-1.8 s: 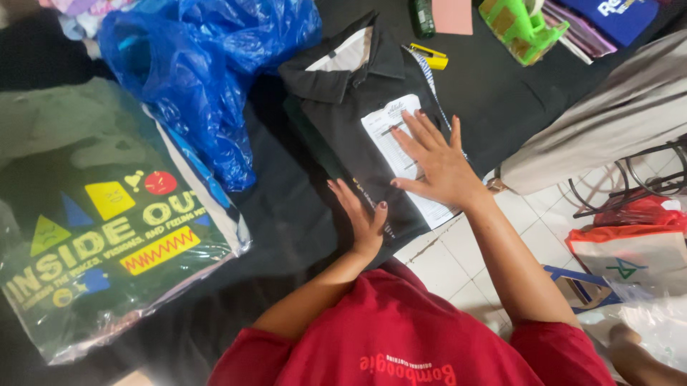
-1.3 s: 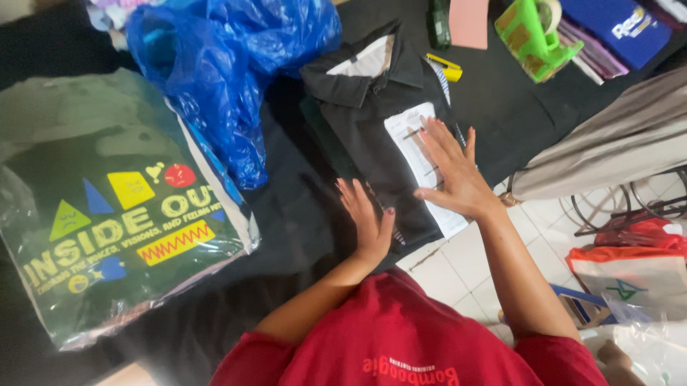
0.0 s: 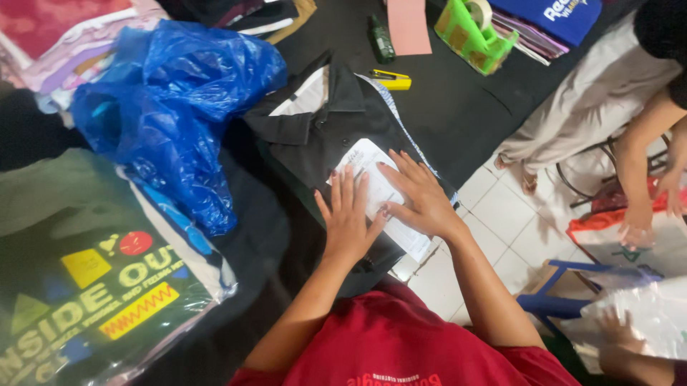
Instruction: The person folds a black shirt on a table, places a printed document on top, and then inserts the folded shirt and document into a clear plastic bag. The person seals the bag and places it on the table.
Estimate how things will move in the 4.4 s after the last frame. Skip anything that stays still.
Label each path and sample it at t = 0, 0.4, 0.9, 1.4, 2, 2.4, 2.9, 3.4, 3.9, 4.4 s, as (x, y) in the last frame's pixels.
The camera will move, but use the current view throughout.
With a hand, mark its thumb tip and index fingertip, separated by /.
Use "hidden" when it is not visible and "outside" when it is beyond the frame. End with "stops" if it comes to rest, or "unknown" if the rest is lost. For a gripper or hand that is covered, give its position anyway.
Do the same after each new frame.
white printed receipt: (380, 198) (380, 200) (377, 202) (382, 210) (382, 210) (382, 210) (382, 210) (382, 210) (304, 224) (329, 187)
left hand: (385, 211)/(363, 173) (379, 217)/(356, 181) (372, 218)/(342, 177) (441, 261)/(435, 213) (524, 255)/(538, 228) (529, 212)/(539, 189) (520, 219)/(530, 193) (410, 270)/(413, 241) (321, 268)/(295, 250) (354, 250)/(340, 231)
right hand: (385, 207)/(381, 165) (383, 214)/(382, 170) (419, 213)/(425, 169) (479, 232)/(487, 208) (531, 222)/(538, 202) (546, 187)/(545, 168) (502, 192)/(498, 176) (461, 180)/(459, 165) (334, 246)/(322, 224) (349, 195)/(344, 186)

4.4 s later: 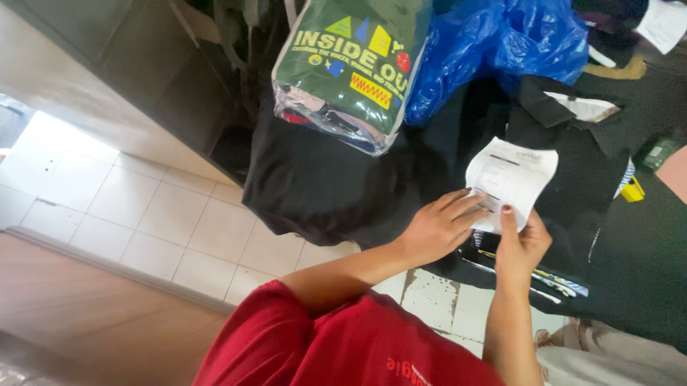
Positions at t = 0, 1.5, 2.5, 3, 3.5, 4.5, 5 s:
white printed receipt: (509, 184) (559, 210) stops
left hand: (472, 233)/(487, 210) (295, 113)/(267, 72) (350, 206)/(364, 189) (358, 224)/(376, 203) (360, 223)/(374, 205) (367, 212)/(378, 189) (367, 210)/(378, 183)
right hand: (510, 207)/(513, 199) (406, 166)/(432, 139) (372, 193)/(399, 176) (372, 214)/(379, 200) (370, 215)/(378, 200) (377, 198)/(379, 181) (373, 195)/(378, 174)

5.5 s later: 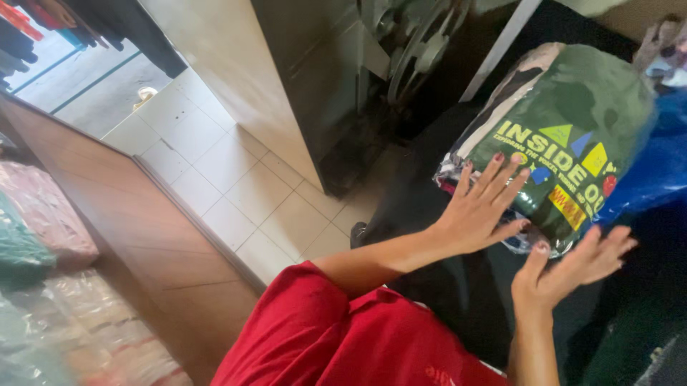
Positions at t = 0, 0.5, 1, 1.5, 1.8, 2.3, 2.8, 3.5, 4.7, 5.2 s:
left hand: (517, 226)/(521, 176) (478, 242)/(496, 193) (479, 341)/(528, 329) (487, 357)/(516, 338) (500, 351)/(527, 338) (554, 376)/(580, 359) (541, 356)/(569, 334) (532, 353)/(561, 329) (545, 356)/(567, 330) (546, 359)/(568, 330)
right hand: (544, 243)/(598, 229) (489, 240)/(535, 216) (492, 334)/(528, 329) (498, 372)/(526, 373) (521, 380)/(546, 376) outside outside/(582, 385) (526, 380)/(548, 365) outside/(543, 381) outside/(548, 376)

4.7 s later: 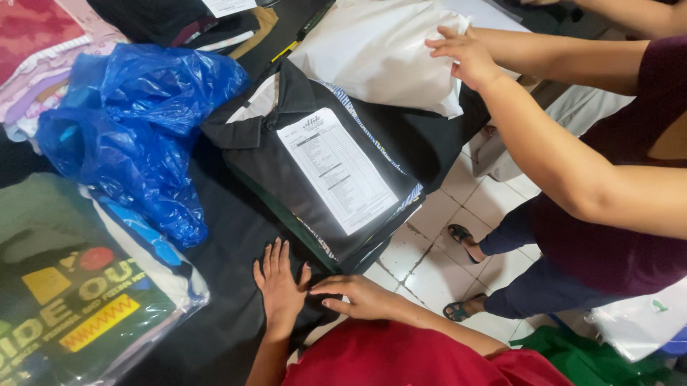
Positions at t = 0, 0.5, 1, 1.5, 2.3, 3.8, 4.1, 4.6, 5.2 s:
left hand: (305, 265)/(283, 242) (307, 265)/(284, 242) (334, 233)/(315, 196) (324, 238)/(314, 204) (322, 237)/(310, 203) (379, 180)/(365, 140) (405, 86)/(383, 39) (376, 66)/(376, 69) (370, 89)/(377, 78)
right hand: (325, 305)/(311, 293) (315, 312)/(299, 298) (328, 208)/(330, 167) (325, 210)/(325, 171) (322, 215)/(326, 174) (430, 108)/(437, 91) (380, 110)/(376, 94) (416, 117)/(409, 112) (471, 84)/(467, 81)

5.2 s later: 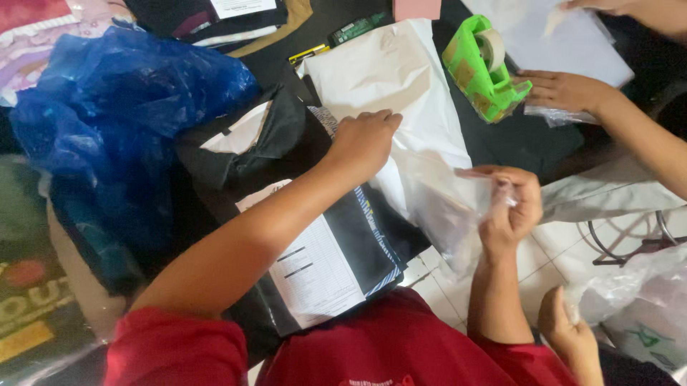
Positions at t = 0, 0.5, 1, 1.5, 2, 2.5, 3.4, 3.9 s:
white plastic shopping bag: (389, 99) (369, 130) outside stops
pack of clear plastic bags: (451, 204) (523, 313) (358, 375) (198, 291) (175, 255) (217, 264) (227, 263) (227, 259)
left hand: (381, 139)/(393, 127) (401, 176)/(400, 147) (288, 234)/(381, 259) (163, 248)/(207, 230) (134, 242)/(170, 224) (195, 267)/(212, 250) (217, 299)/(200, 277) (210, 295)/(198, 272)
right hand: (497, 180)/(492, 176) (557, 256)/(580, 248) outside outside outside (256, 348)/(240, 344) (267, 344)/(245, 324) (275, 334)/(255, 314)

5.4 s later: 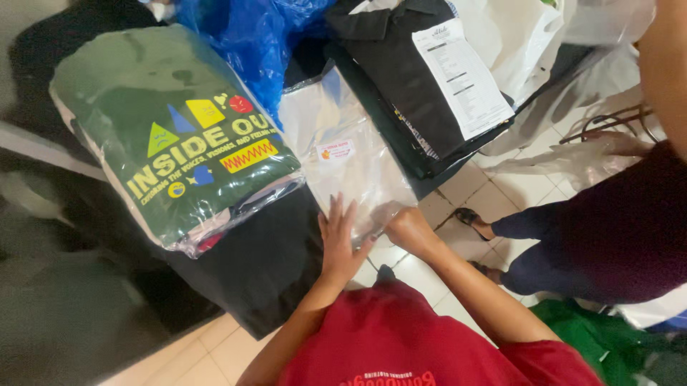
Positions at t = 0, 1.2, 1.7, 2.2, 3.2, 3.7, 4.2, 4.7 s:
pack of clear plastic bags: (343, 155) (343, 154) (342, 153) (343, 153) (337, 154) (375, 62) outside (344, 7)
left hand: (374, 237)/(352, 201) (366, 225)/(372, 202) (367, 220)/(373, 203) (370, 220)/(374, 198) (367, 201)/(372, 186) (343, 22)/(346, 12) outside (364, 10)/outside
right hand: (383, 224)/(378, 217) (391, 224)/(384, 221) (393, 225)/(384, 219) (392, 223)/(385, 218) (390, 205)/(385, 199) outside outside outside

